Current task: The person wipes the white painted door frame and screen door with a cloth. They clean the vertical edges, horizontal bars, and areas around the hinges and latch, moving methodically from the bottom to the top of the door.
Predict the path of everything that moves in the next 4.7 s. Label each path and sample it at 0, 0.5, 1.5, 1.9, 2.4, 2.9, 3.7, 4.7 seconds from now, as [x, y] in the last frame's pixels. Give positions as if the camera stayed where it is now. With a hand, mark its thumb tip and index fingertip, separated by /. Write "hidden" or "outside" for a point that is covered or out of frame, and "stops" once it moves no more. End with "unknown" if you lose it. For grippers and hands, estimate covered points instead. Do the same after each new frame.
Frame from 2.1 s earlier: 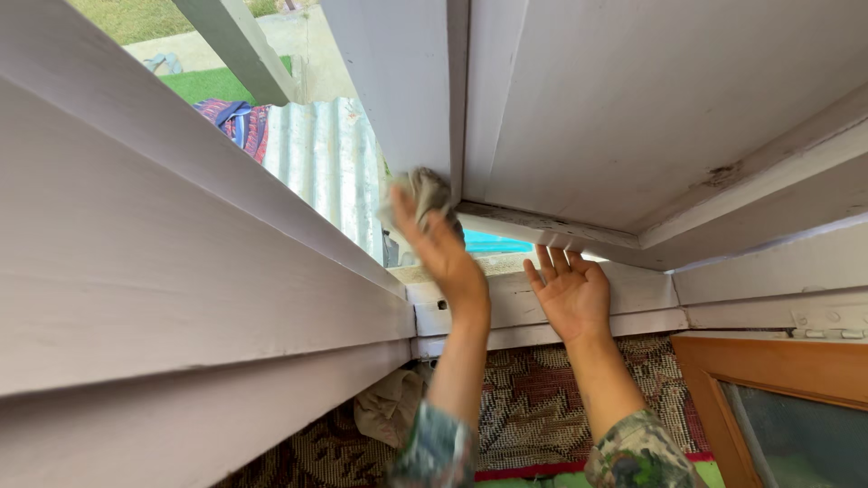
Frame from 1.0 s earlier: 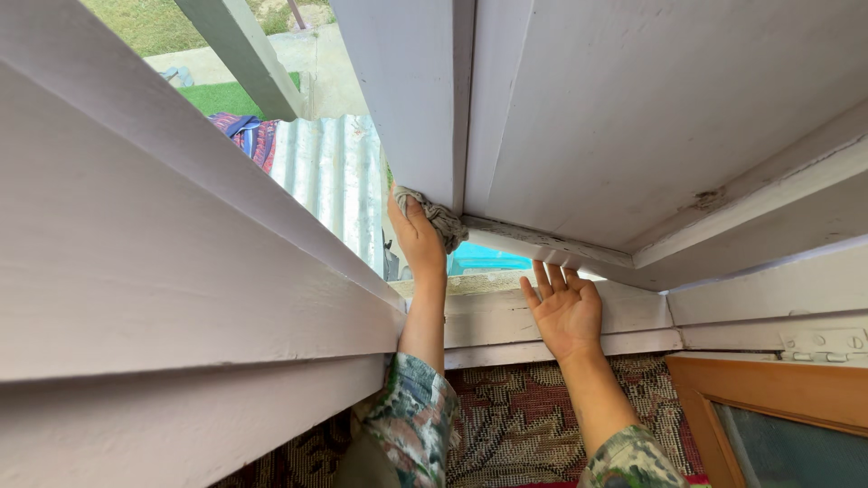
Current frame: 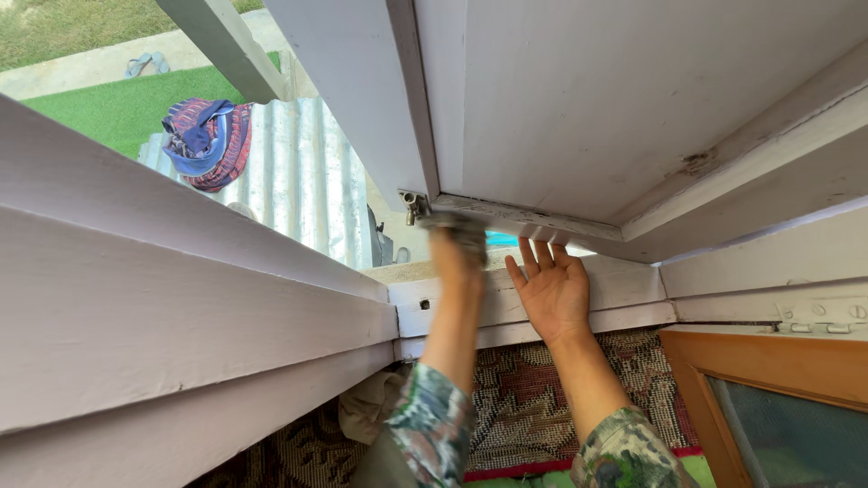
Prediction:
grey cleaning cloth: [462, 233] [466, 225] [527, 253] [542, 234] [440, 224] [523, 252] hidden [801, 123]
white door with patterned glass: [563, 108] [554, 111] [523, 132] [519, 136] [524, 127] [510, 104] outside outside
left hand: [443, 213]/[459, 220] [467, 223]/[449, 222] [586, 249]/[573, 234] [559, 239]/[544, 232] [435, 218]/[423, 218] [531, 263]/[517, 246] [131, 140]/[199, 111] [153, 128]/[107, 106]
right hand: [558, 254]/[547, 237] [559, 257]/[550, 248] [565, 255]/[529, 241] [575, 248]/[526, 243] [578, 249]/[531, 232] [582, 245]/[523, 237] unknown

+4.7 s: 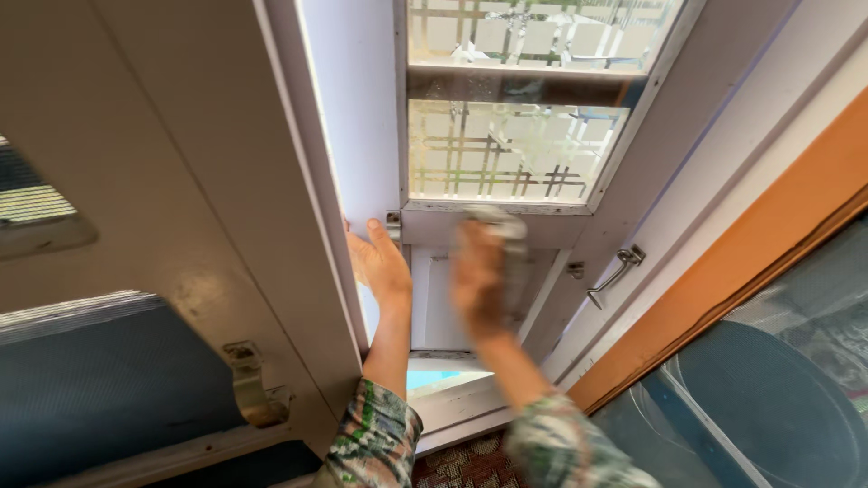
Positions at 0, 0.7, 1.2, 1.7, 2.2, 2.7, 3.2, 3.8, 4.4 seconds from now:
grey cleaning cloth: [499, 230] [580, 243] [624, 194] outside outside outside outside outside [332, 31]
white door with patterned glass: [502, 190] [496, 198] [501, 171] [511, 120] [516, 116] [508, 113] [482, 134] outside [549, 36]
left hand: [371, 223]/[342, 218] [361, 230]/[342, 219] [329, 100]/[359, 129] [341, 62]/[332, 71] [335, 55]/[307, 49] [331, 60]/[306, 61] [327, 61]/[310, 59] [332, 76]/[315, 72] [350, 112]/[353, 116]
right hand: [461, 255]/[464, 221] [590, 221]/[597, 213] [628, 169]/[643, 153] outside outside outside outside outside outside

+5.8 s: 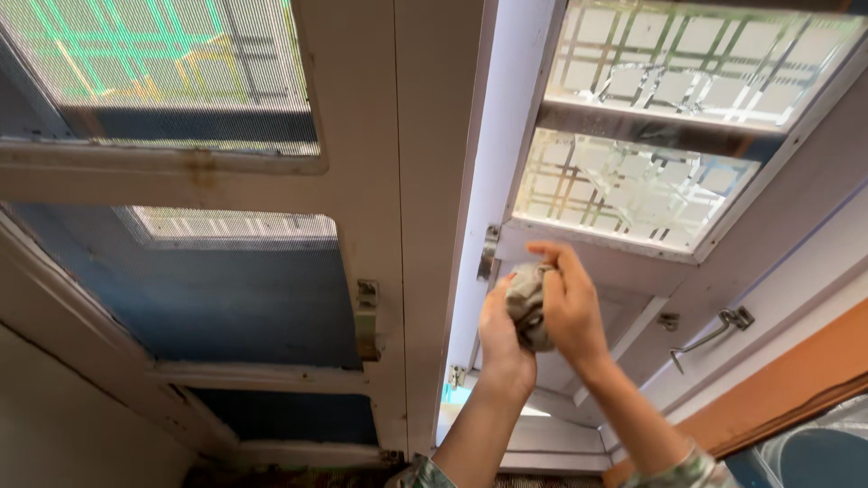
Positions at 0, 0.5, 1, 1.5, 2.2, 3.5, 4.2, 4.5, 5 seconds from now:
grey cleaning cloth: [529, 304] [501, 251] [499, 271] [494, 258] [494, 250] [493, 264] [495, 280] [506, 281] [621, 282]
left hand: [499, 281]/[518, 277] [474, 275]/[475, 257] [476, 276]/[486, 265] [476, 278]/[497, 282] [471, 276]/[497, 270] [468, 276]/[483, 263] [504, 292]/[475, 261] [504, 283]/[488, 254] [497, 274]/[492, 252]
right hand: [552, 267]/[537, 249] [512, 260]/[515, 234] [508, 257]/[520, 258] [510, 243]/[515, 242] [501, 234]/[512, 245] [486, 261]/[508, 244] [483, 276]/[489, 263] [496, 286]/[501, 268] [646, 259]/[657, 264]

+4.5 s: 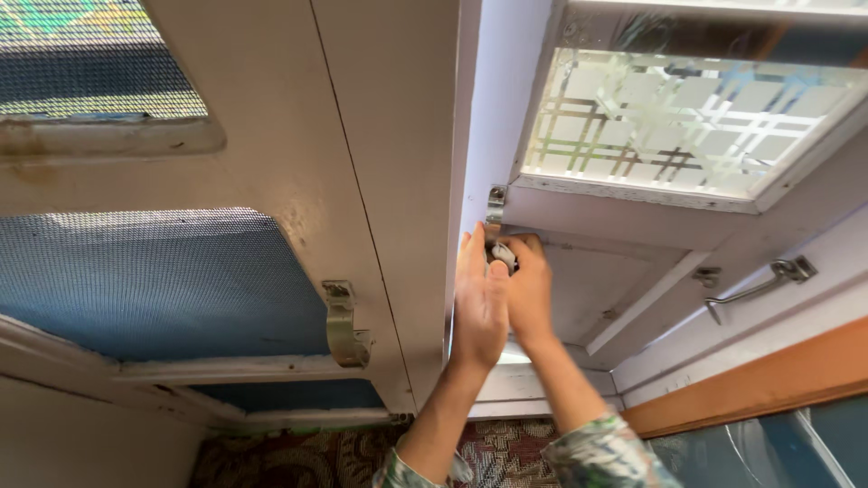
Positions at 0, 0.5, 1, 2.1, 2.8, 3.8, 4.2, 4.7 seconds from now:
grey cleaning cloth: [502, 253] [642, 253] [628, 241] [592, 271] [584, 275] [655, 268] [668, 284] [635, 277]
left hand: [498, 265]/[478, 226] [489, 253]/[483, 223] [487, 249]/[489, 222] [494, 232]/[502, 230] [496, 237]/[505, 237] [499, 236]/[505, 239] stops
right hand: [489, 260]/[495, 238] [674, 224]/[688, 230] [658, 215]/[680, 222] [596, 260]/[606, 250] [592, 269]/[598, 253] [672, 259]/[684, 256] [719, 278]/[744, 266] [632, 293]/[676, 273]

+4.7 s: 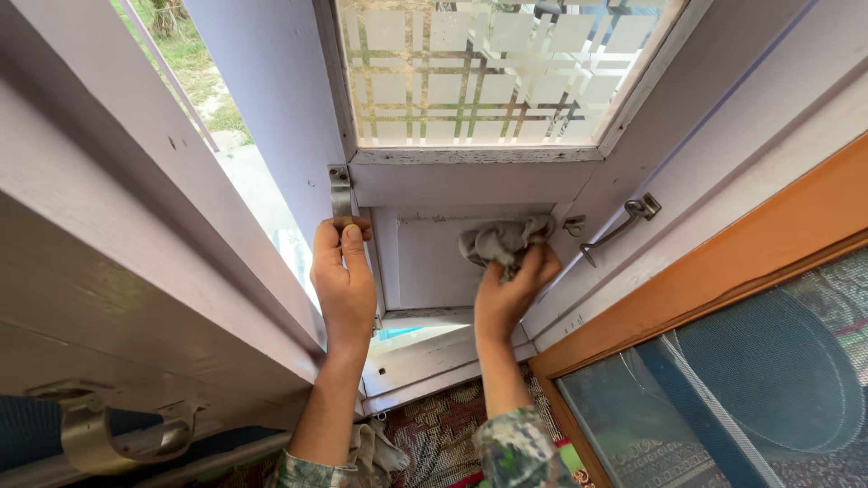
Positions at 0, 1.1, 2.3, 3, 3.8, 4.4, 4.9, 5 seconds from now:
grey cleaning cloth: [505, 241] [516, 248] [378, 221] [361, 236] [363, 241] [358, 258] [358, 266] [363, 279]
white door with patterned glass: [477, 140] [475, 135] [489, 134] [500, 130] [490, 130] [495, 138] [488, 135] [487, 138]
left hand: [352, 228]/[363, 231] [351, 247]/[325, 224] [309, 249]/[301, 216] [312, 254]/[312, 231] [315, 258]/[305, 233] [321, 259]/[302, 246] [316, 262]/[305, 238] [311, 261]/[301, 233]
right hand: [505, 257]/[538, 231] [528, 258]/[543, 234] [379, 249]/[379, 229] [375, 234]/[379, 209] [374, 255]/[376, 227] [374, 258]/[375, 232] [376, 265]/[374, 244] [377, 269]/[373, 247]

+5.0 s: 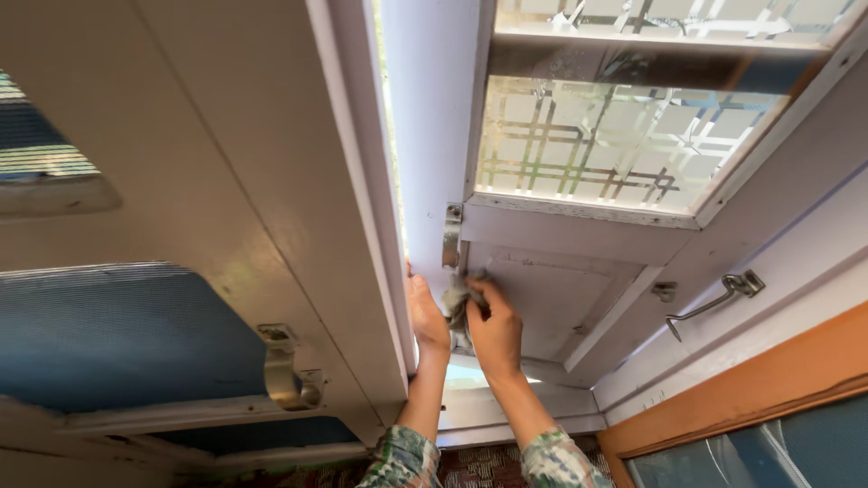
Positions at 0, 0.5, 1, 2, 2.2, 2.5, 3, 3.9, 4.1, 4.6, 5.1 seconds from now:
grey cleaning cloth: [458, 302] [466, 294] [471, 290] [547, 269] [477, 261] [488, 318] [592, 234] [582, 300] [555, 336] [506, 292] [547, 272]
white door with patterned glass: [589, 194] [588, 191] [587, 192] [590, 191] [590, 195] [595, 189] [588, 188] [553, 224] [543, 240] [537, 233] [524, 232]
left hand: [416, 280]/[410, 256] [417, 276]/[411, 252] [417, 276]/[411, 251] [427, 291]/[420, 272] [425, 293]/[420, 275] [426, 296]/[417, 279] [427, 294]/[413, 278] [437, 289]/[407, 279] stops
right hand: [472, 296]/[471, 275] [476, 303]/[478, 285] [473, 301]/[475, 292] [547, 270]/[563, 254] [475, 273]/[484, 249] [493, 328]/[493, 303] [592, 231]/[613, 229] [587, 307]/[600, 294] [558, 343]/[570, 331] [517, 300]/[519, 285] [561, 272]/[566, 270]

